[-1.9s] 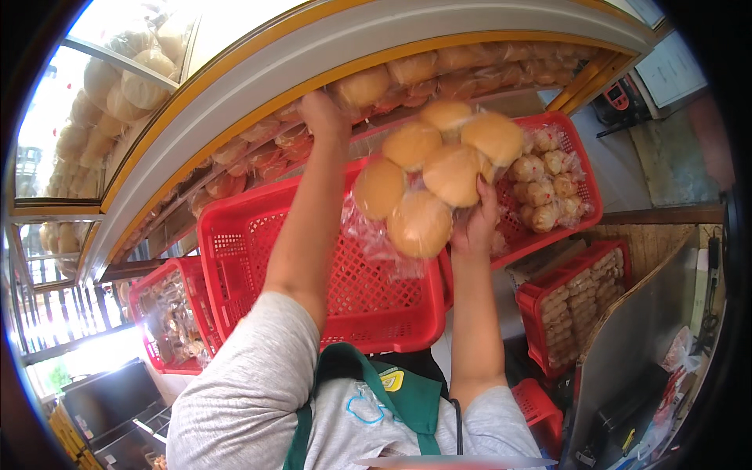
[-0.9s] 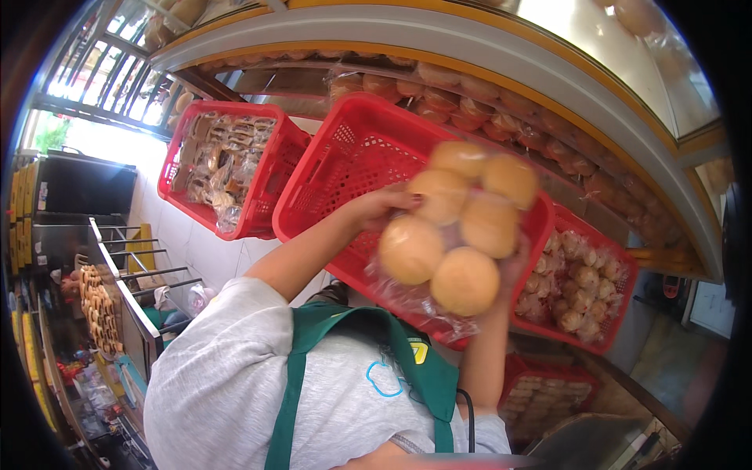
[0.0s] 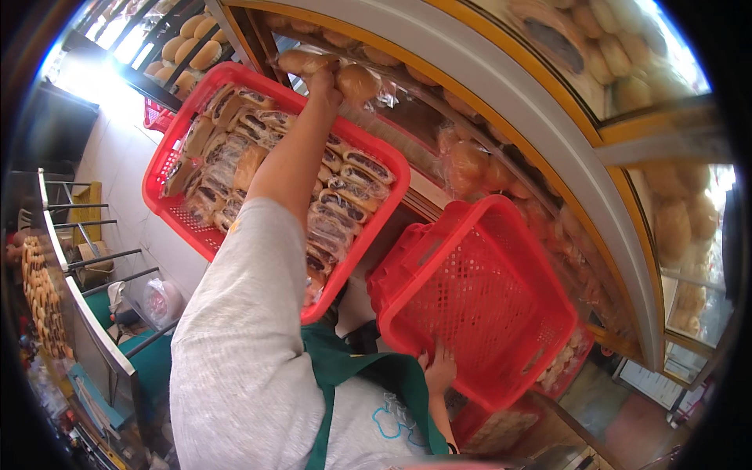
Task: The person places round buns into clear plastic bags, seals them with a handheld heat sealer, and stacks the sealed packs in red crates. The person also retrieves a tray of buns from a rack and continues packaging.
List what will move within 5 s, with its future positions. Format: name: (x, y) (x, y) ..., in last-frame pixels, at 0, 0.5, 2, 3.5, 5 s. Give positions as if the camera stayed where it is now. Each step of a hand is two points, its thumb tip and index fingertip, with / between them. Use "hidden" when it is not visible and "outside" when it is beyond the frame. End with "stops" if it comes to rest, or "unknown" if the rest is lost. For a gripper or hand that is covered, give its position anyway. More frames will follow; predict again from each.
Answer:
sealed pack of six buns: (333, 74) (316, 65) hidden hidden hidden
left hand: (332, 59)/(325, 57) (378, 109)/(369, 82) (288, 426)/(290, 425) (205, 377)/(205, 378) (157, 140)/(162, 131)
right hand: (421, 354)/(438, 336) (434, 349)/(446, 335) (165, 254)/(154, 236) (140, 201)/(141, 188) (142, 269)/(137, 260)

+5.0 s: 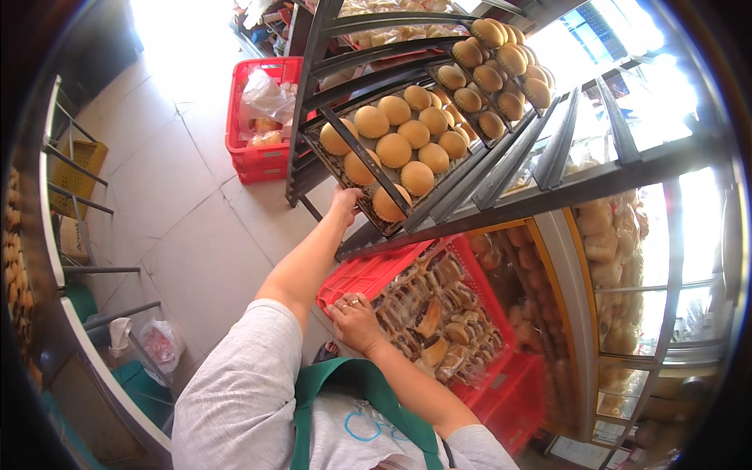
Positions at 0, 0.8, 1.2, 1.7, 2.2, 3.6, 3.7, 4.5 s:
metal baking tray: (390, 153) (233, 293) (160, 380) (141, 432) (125, 411) (119, 393) (119, 394) (95, 384)
round bun: (371, 121) (188, 275) (112, 393) (125, 462) (137, 446) (124, 426) (124, 428) (90, 411)
round bun: (338, 136) (160, 317) (126, 434) outside (167, 451) (156, 443) (155, 445) (114, 436)
round bun: (362, 167) (199, 347) (163, 439) outside (152, 424) (154, 426) (154, 429) (120, 425)
round bun: (391, 202) (257, 367) (226, 393) (183, 414) (142, 348) (168, 354) (170, 360) (142, 375)
round bun: (394, 149) (229, 300) (150, 384) (131, 434) (122, 413) (122, 398) (123, 400) (96, 390)
round bun: (417, 177) (273, 326) (200, 379) (147, 411) (109, 378) (120, 368) (123, 371) (101, 370)
left hand: (360, 192)/(357, 183) (222, 373)/(208, 347) (201, 436)/(181, 418) (192, 454)/(176, 448) (177, 394)/(172, 381) (150, 459)/(154, 449) (152, 459)/(154, 451) (109, 445)/(109, 439)
right hand: (337, 319)/(330, 307) (339, 310)/(334, 299) (341, 296)/(335, 289) (336, 249)/(331, 236) (189, 300)/(172, 286) (129, 332)/(154, 334) (134, 336)/(157, 337) (120, 362)/(124, 341)

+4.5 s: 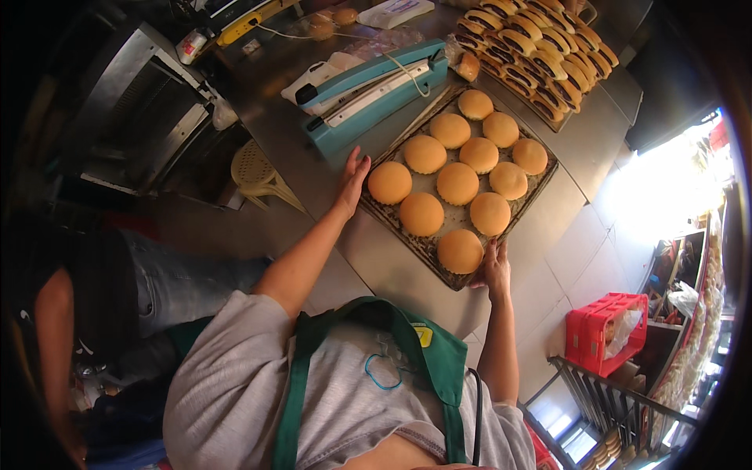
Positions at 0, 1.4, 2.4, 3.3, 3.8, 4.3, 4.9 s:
clear plastic bag: hidden (399, 56) (467, 137) (404, 187) (430, 160) (424, 167) (416, 179)
round bun: (389, 182) (389, 166) stops
round bun: (459, 251) (451, 228) stops
left hand: (365, 159)/(356, 150) (377, 63)/(384, 57) (427, 207)/(441, 198) (422, 154)/(415, 150) (407, 88)/(412, 93) (395, 84)/(397, 87) (438, 150)/(439, 148)
right hand: (493, 240)/(498, 239) (449, 311)/(473, 301) (456, 189)/(469, 174) (444, 204)/(442, 207) (495, 243)/(499, 230) (532, 239)/(515, 234) (459, 199)/(461, 197)

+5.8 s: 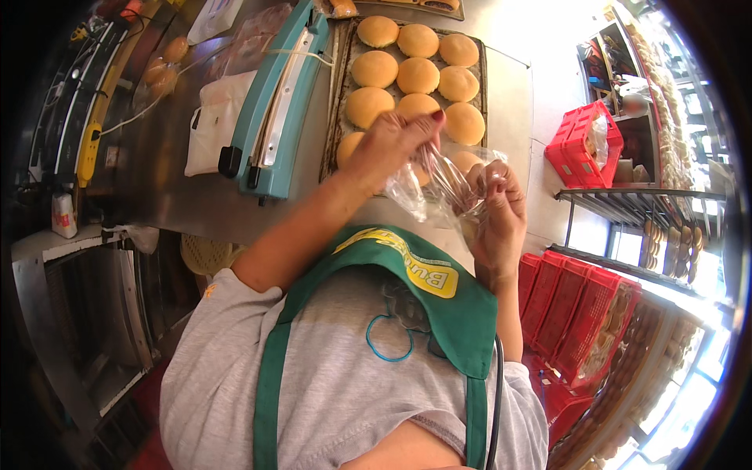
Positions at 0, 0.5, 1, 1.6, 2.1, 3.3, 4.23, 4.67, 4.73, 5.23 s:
clear plastic bag: (444, 188) (442, 218) (430, 206) (406, 174) (463, 222) (450, 147) (522, 112) (551, 146) (553, 147) (537, 128)
left hand: (446, 120)/(446, 150) (448, 137)/(440, 170) (443, 124)/(452, 163) (436, 107)/(426, 130) (449, 210)/(454, 188) (442, 248)/(450, 243) unknown
right hand: (492, 176)/(479, 187) (536, 208)/(514, 222) (499, 213)/(492, 215) (488, 226)/(497, 203) (517, 214)/(526, 218) (433, 177)/(428, 161) (550, 149)/(507, 120) (568, 160)/(529, 125) (573, 168)/(537, 134) (542, 176)/(542, 168)

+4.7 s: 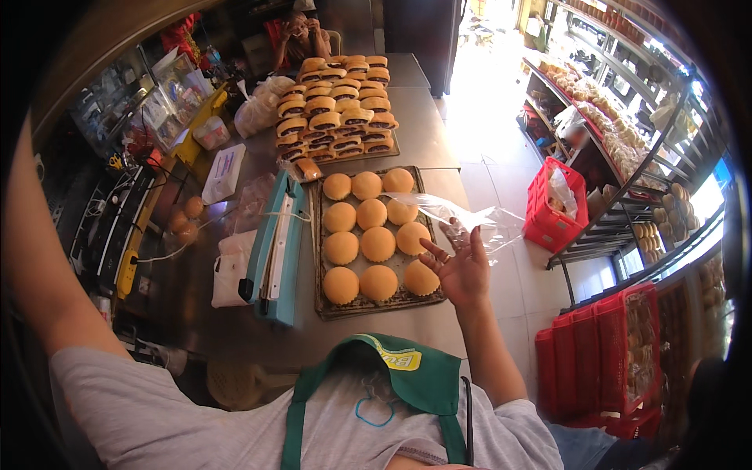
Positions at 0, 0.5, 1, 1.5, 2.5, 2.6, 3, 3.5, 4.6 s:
clear plastic bag: (461, 221) (447, 214) (445, 237) (393, 216) (383, 222) (384, 219) (406, 225) (405, 216) (427, 236)
round bun: (341, 248) (341, 248) (346, 246) (386, 245) (387, 210) (389, 210) (396, 207) hidden hidden
round bun: (341, 284) (341, 284) (341, 284) (341, 284) (345, 278) (363, 270) (412, 243) hidden hidden
round bun: (378, 283) (378, 283) (378, 283) (378, 283) (378, 283) (378, 283) (378, 283) (378, 283) (413, 242)
right hand: (479, 226)/(449, 218) (464, 246)/(464, 240) (459, 270)/(446, 241) (418, 250)/(406, 222) (403, 264)/(384, 238) (402, 266)/(384, 236) (397, 285)/(377, 247) (404, 274)/(391, 241) (427, 277)/(419, 225)

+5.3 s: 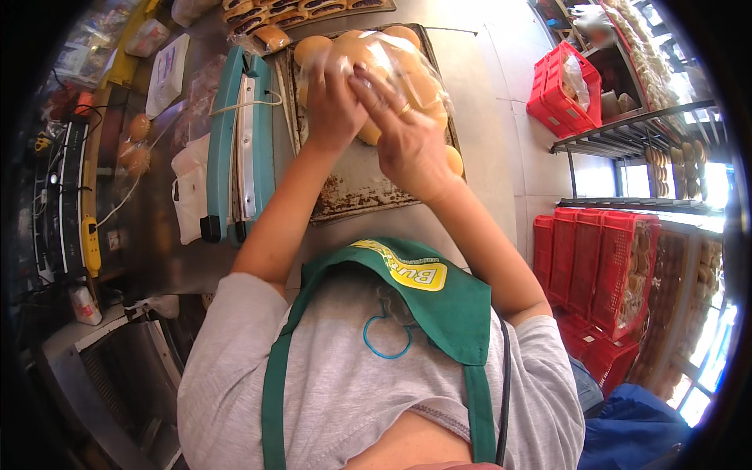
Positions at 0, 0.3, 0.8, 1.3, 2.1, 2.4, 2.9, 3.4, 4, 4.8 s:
clear plastic bag: (388, 76) (377, 82) (371, 75) (370, 76) (415, 107) (464, 176) (455, 192) (458, 195) (459, 184) (459, 194)
round bun: (358, 59) (355, 86) (350, 77) (349, 78) hidden hidden hidden hidden hidden hidden
round bun: (451, 162) (451, 162) (421, 171) (391, 181) (427, 117) (469, 200) (454, 215) (450, 221) (469, 215) (468, 221)
round bun: (370, 130) (370, 130) (370, 130) (370, 130) (370, 130) (370, 130) (380, 122) (402, 219) (414, 187) (423, 221)
round bun: (426, 115) (426, 115) (426, 115) (426, 115) (426, 115) (426, 115) (426, 115) (426, 115) (426, 115) (424, 175)
left hand: (363, 85)/(347, 56) (359, 112)/(352, 84) (411, 170)/(412, 145) (396, 192)/(411, 156) (438, 139)/(451, 106) (467, 199)/(486, 173) (389, 140)/(380, 106) (393, 218)/(424, 188) (396, 143)/(398, 119) (414, 230)/(427, 195)
right hand: (395, 134)/(358, 83) (390, 163)/(350, 127) (411, 127)/(391, 92) (424, 139)/(396, 98) (389, 202)/(352, 160) (439, 230)/(419, 187) (424, 245)/(411, 207) (426, 243)/(444, 199) (435, 240)/(434, 209) (411, 255)/(405, 212)

